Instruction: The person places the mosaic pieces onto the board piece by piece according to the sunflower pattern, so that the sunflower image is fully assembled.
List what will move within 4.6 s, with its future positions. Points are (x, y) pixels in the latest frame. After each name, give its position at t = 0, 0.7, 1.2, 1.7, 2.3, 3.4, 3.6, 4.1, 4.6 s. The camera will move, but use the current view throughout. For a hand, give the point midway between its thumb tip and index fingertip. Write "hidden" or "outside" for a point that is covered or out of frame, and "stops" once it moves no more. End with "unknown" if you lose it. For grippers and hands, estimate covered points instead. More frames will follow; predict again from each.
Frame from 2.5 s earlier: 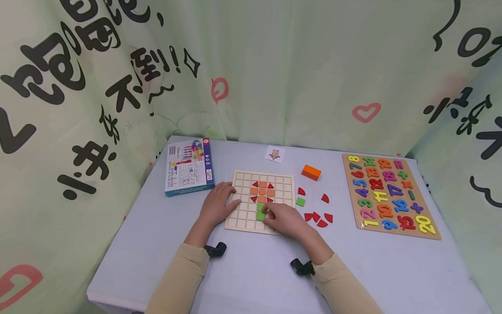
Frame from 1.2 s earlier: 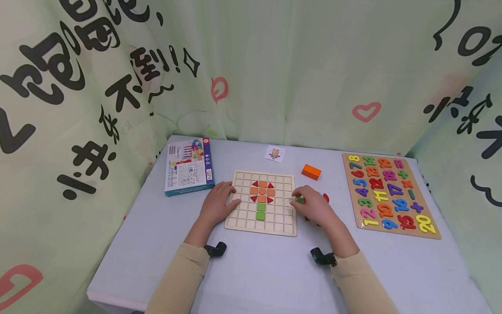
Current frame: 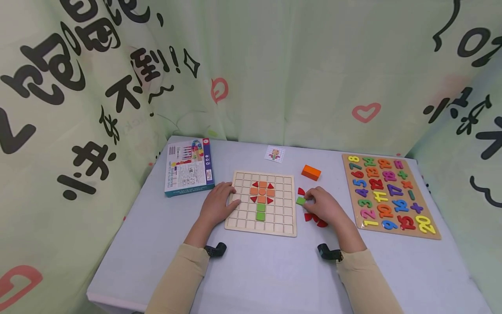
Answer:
green square mosaic tile: (300, 201) (293, 201) (275, 211) (265, 220) (260, 225) stops
right hand: (309, 201) (300, 201) (284, 211) (275, 219) (270, 224) (269, 225) (270, 222) (295, 201) (306, 191)

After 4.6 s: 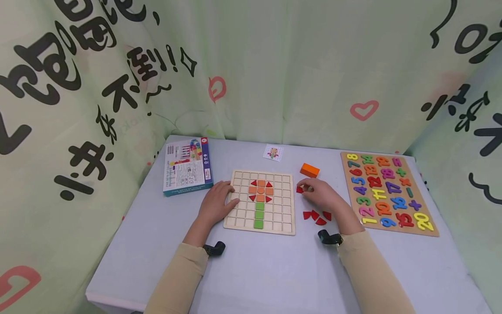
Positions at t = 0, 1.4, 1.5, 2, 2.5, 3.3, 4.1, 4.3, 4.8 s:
red quarter-circle mosaic tile: (300, 190) (301, 190) (301, 190) (298, 189) (282, 201) (269, 215) stops
right hand: (305, 189) (306, 191) (305, 191) (302, 190) (287, 202) (274, 214) (272, 213) (277, 209) (301, 196)

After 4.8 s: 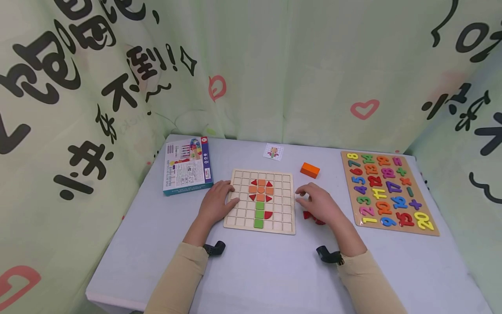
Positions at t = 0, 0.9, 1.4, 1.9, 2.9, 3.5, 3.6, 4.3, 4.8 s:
red quarter-circle mosaic tile: (327, 196) (328, 195) (325, 195) (325, 196) (305, 193) (277, 201) (275, 203) (270, 207) (269, 207)
right hand: (302, 196) (331, 195) (329, 195) (331, 196) (312, 194) (286, 201) (283, 203) (278, 205) (277, 205)

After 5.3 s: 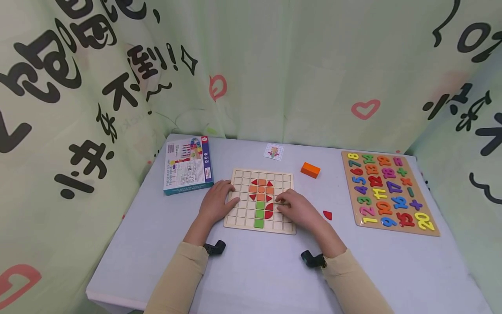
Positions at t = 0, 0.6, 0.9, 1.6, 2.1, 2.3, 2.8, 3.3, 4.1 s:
red quarter-circle mosaic tile: (328, 215) (328, 215) (328, 215) (328, 213) (327, 211) (328, 210) (329, 207) (329, 205) (297, 202)
right hand: (283, 204) (314, 198) (322, 201) (331, 211) (330, 210) (331, 209) (335, 203) (332, 205) (301, 201)

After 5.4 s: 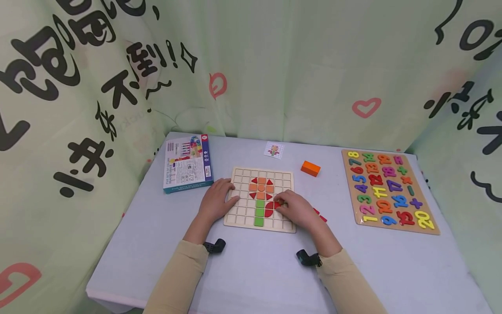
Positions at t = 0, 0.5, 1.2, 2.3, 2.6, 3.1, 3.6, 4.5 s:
red quarter-circle mosaic tile: (323, 219) (323, 219) (320, 219) (318, 213) (311, 208) (278, 208) (256, 209) (251, 211)
right hand: (282, 203) (306, 195) (325, 214) (325, 213) (316, 209) (286, 210) (263, 212) (258, 211)

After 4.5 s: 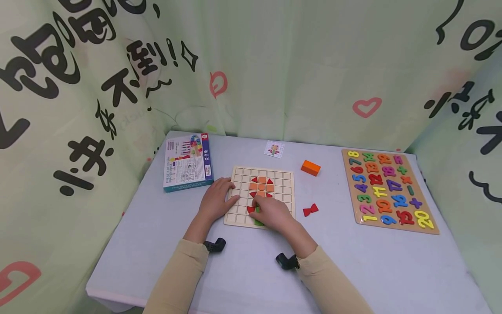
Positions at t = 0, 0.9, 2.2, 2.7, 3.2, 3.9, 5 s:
right hand: (258, 210) (264, 207) (314, 212) (320, 202) stops

